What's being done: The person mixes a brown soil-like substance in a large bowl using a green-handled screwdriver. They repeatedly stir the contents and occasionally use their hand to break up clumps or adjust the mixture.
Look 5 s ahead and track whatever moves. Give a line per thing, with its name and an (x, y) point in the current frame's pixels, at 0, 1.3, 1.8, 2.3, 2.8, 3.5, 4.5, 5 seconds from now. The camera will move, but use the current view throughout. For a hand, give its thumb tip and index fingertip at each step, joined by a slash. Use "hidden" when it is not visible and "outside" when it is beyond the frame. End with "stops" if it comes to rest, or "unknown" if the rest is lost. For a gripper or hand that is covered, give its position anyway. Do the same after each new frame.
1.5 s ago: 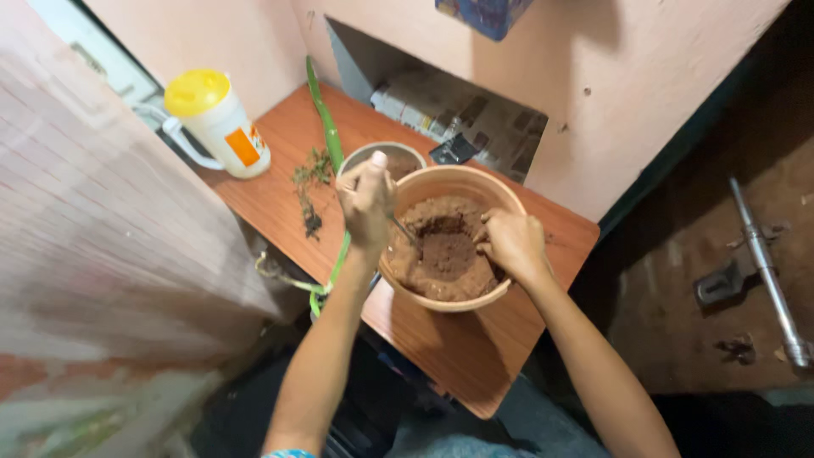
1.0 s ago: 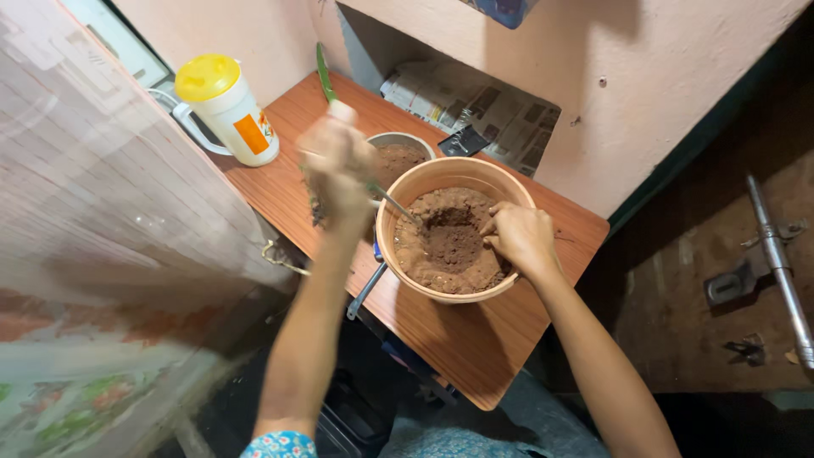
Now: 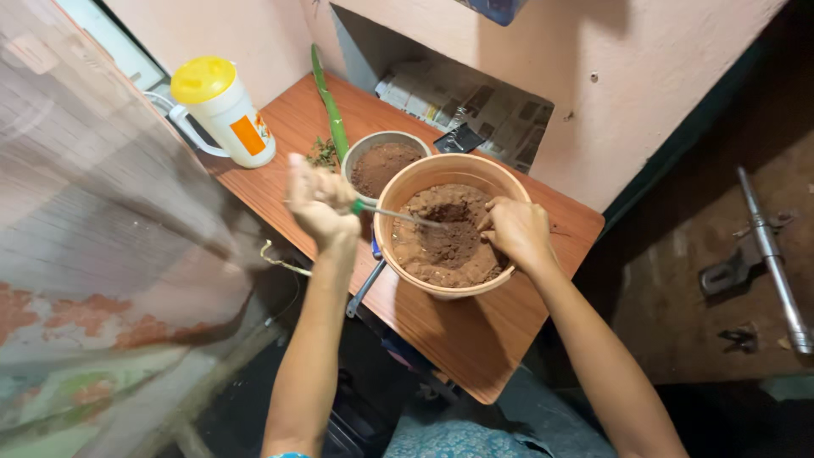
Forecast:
green-handled screwdriver: (374, 209) (421, 218) (428, 220) (417, 218) (432, 228) (406, 209) (394, 211) (379, 212)
left hand: (292, 160)/(314, 197) (401, 172)/(401, 209) (407, 176)/(409, 213) (385, 164)/(384, 206) (427, 189)/(419, 228) (382, 162)/(374, 207) (370, 159)/(372, 201) (337, 160)/(345, 197)

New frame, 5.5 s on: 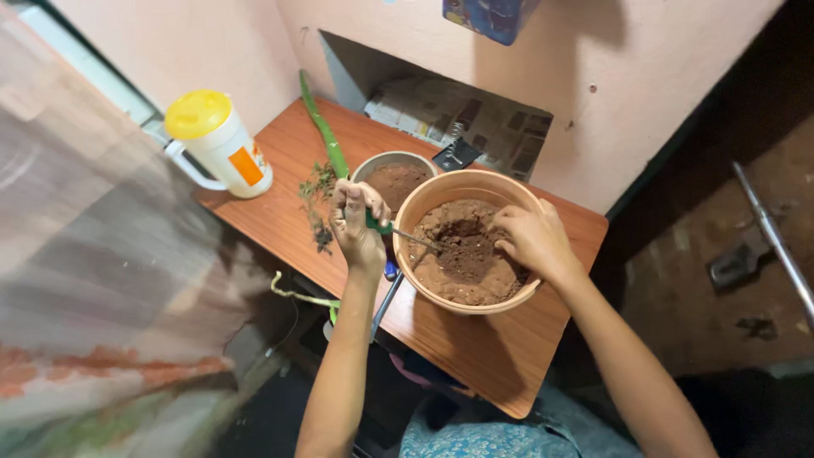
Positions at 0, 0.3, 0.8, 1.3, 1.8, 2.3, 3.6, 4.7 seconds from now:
green-handled screwdriver: (389, 229) (384, 223) (389, 220) (448, 204) (457, 205) (463, 214) (432, 210) (370, 215)
left hand: (351, 188)/(358, 203) (334, 193)/(356, 193) (365, 177)/(368, 223) (442, 153)/(441, 199) (473, 156)/(463, 199) (481, 173)/(464, 212) (443, 177)/(432, 218) (306, 169)/(327, 211)
right hand: (497, 246)/(493, 231) (500, 241)/(496, 226) (489, 218)/(485, 205) (505, 203)/(488, 190) (502, 202)/(485, 189) (501, 197)/(486, 184) (501, 204)/(483, 197) (491, 214)/(479, 206)

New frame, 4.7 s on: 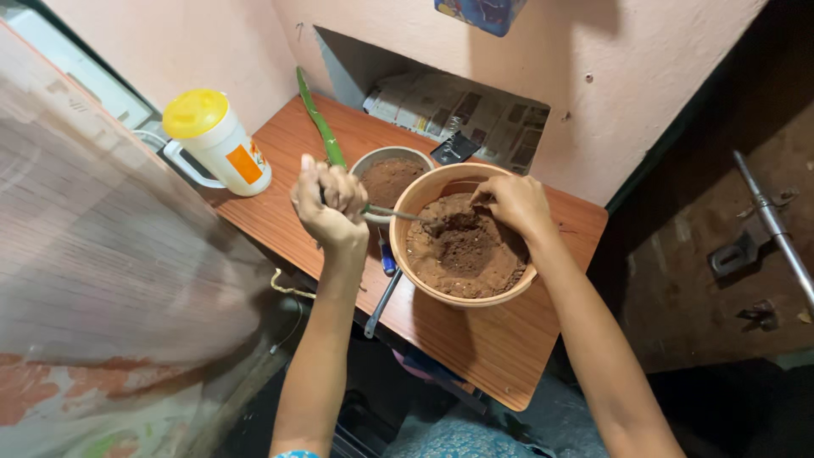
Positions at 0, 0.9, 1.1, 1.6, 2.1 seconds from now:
green-handled screwdriver: (365, 207) (370, 207) (406, 222) (408, 218) (369, 218)
left hand: (301, 163)/(322, 204) (303, 161)/(324, 199) (371, 176)/(380, 216) (382, 157)/(390, 198) (283, 176)/(310, 210)

